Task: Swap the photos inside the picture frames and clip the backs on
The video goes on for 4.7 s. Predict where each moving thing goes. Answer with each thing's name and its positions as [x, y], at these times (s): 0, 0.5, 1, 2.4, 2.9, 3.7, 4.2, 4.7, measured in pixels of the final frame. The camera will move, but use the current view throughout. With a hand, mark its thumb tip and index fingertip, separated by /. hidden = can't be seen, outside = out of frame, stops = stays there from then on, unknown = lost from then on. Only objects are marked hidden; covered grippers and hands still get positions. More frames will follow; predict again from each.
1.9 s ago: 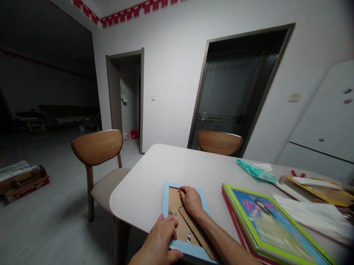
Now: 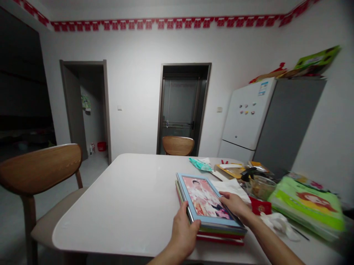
light blue picture frame: [205, 199] [186, 197] [147, 178] [143, 179] [142, 180] [155, 205] [154, 233] [149, 237]
brown backing board with stand: hidden hidden hidden hidden hidden [154, 205] [154, 231] [149, 237]
pink portrait photo with cream paper insert: [205, 198] [186, 195] [147, 178] [144, 178] [143, 180] hidden hidden hidden
stack of green and red picture frames: [210, 225] [188, 215] [147, 192] [142, 182] stops
left hand: [196, 223]/[187, 202] [174, 226]/[172, 201] [134, 202]/[134, 184] [134, 169]/[143, 189] [136, 177]/[143, 197] [149, 238]/[151, 214] unknown
right hand: [218, 198]/[214, 193] [202, 203]/[197, 201] unknown

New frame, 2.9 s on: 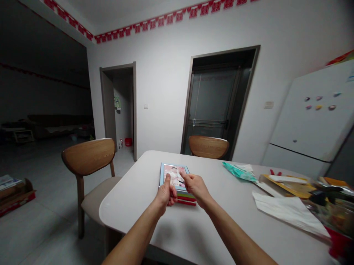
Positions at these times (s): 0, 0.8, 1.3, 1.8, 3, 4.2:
light blue picture frame: [175, 178] [192, 206] [189, 234] [182, 237] [182, 233] [183, 231]
brown backing board with stand: hidden [189, 206] [187, 232] [182, 235] [181, 231] [181, 231]
left hand: [169, 174]/[176, 195] [189, 239]/[190, 215] unknown
right hand: [181, 173]/[184, 186] [211, 186]/[200, 182] [205, 219]/[196, 212] [198, 222]/[193, 211] [168, 225]/[166, 225] [178, 209]/[175, 199]

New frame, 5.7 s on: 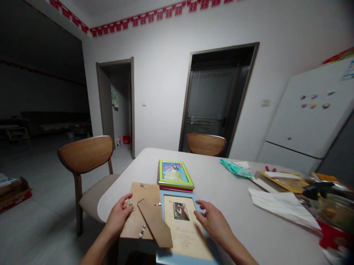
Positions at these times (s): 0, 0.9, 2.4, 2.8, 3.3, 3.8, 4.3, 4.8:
light blue picture frame: [185, 227] [197, 219] [197, 228] stops
pink portrait photo with cream paper insert: [185, 225] [188, 207] [171, 206] [183, 209] [199, 226] [196, 225] [191, 226] [195, 226]
left hand: [136, 204]/[134, 194] [204, 236]/[206, 210] [168, 234]/[176, 210] [178, 212]/[178, 202] outside/[189, 234] outside/[191, 240] [158, 263]/[165, 227] [129, 232]/[135, 215]
right hand: [196, 211]/[194, 202] [205, 200]/[203, 187] [182, 198]/[185, 185] [194, 204]/[195, 196] [210, 210]/[207, 198] [204, 213]/[200, 207] [190, 216]/[187, 209] [151, 236]/[147, 214]

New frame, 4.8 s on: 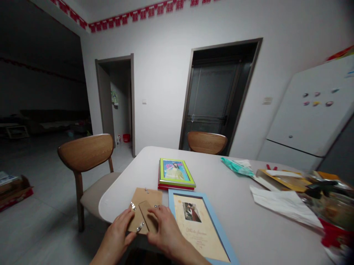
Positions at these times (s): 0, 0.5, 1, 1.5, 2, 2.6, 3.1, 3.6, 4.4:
light blue picture frame: [196, 225] [196, 225] [196, 225] [202, 229] [201, 227] [197, 227] [191, 226] stops
brown backing board with stand: [144, 211] [195, 225] [196, 225] [198, 225] [198, 225] [195, 225] [191, 225] stops
left hand: [130, 230]/[136, 213] [189, 257]/[190, 233] outside/[193, 244] outside/[190, 249] outside/[191, 247] outside/[189, 248] outside/[188, 240] outside/[187, 232] outside/[188, 236]
right hand: [152, 234]/[148, 213] [220, 247]/[206, 230] [211, 228]/[205, 221] [211, 215]/[207, 216] [210, 217]/[206, 219] [198, 205]/[195, 204] [184, 196]/[183, 198] [185, 195]/[185, 195] [189, 197]/[188, 201]

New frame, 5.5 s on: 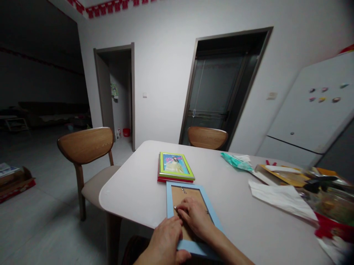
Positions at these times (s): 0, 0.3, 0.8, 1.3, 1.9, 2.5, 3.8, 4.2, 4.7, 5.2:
light blue picture frame: [192, 216] [192, 215] [192, 217] [191, 215] [192, 216] [190, 216] [192, 217] [196, 198] [241, 217] [234, 210]
pink portrait photo with cream paper insert: hidden hidden hidden hidden hidden hidden hidden hidden [241, 216] [234, 209]
left hand: [188, 261]/[186, 232] [187, 260]/[185, 234] [186, 259]/[184, 237] [185, 257]/[185, 236] [185, 256]/[184, 240] outside/[197, 236] outside/[192, 244] [196, 237]/[190, 232] [224, 251]/[216, 214] [220, 235]/[223, 216]
right hand: [180, 207]/[177, 212] [179, 208]/[174, 209] [178, 212]/[175, 216] [203, 239]/[193, 241] [202, 249]/[194, 249] [214, 211]/[210, 201] [206, 185]/[204, 184] [194, 203]/[184, 201] [258, 207]/[255, 197] [249, 203]/[246, 198]

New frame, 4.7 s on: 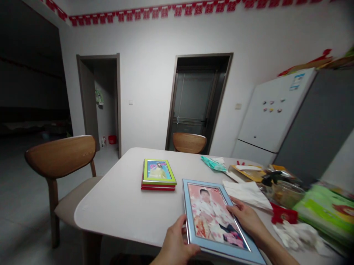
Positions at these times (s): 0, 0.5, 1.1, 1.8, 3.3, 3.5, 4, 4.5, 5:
light blue picture frame: [214, 216] [210, 211] [209, 211] [199, 219] [178, 236] [177, 236] [178, 235] stops
pink portrait photo with cream paper insert: [214, 215] [210, 209] [209, 210] [198, 207] hidden hidden hidden hidden hidden
left hand: [199, 252]/[193, 216] [197, 237]/[199, 218] [169, 211]/[168, 198] [201, 214]/[199, 203] [168, 230]/[168, 219] [164, 228]/[167, 221] [158, 230]/[166, 223] stops
right hand: [227, 205]/[226, 196] [223, 203]/[221, 198] [210, 195]/[214, 191] [200, 209]/[195, 206] [169, 205]/[168, 209] [168, 205]/[168, 209] [169, 203]/[170, 207] [171, 199]/[171, 197] [171, 202]/[172, 205]

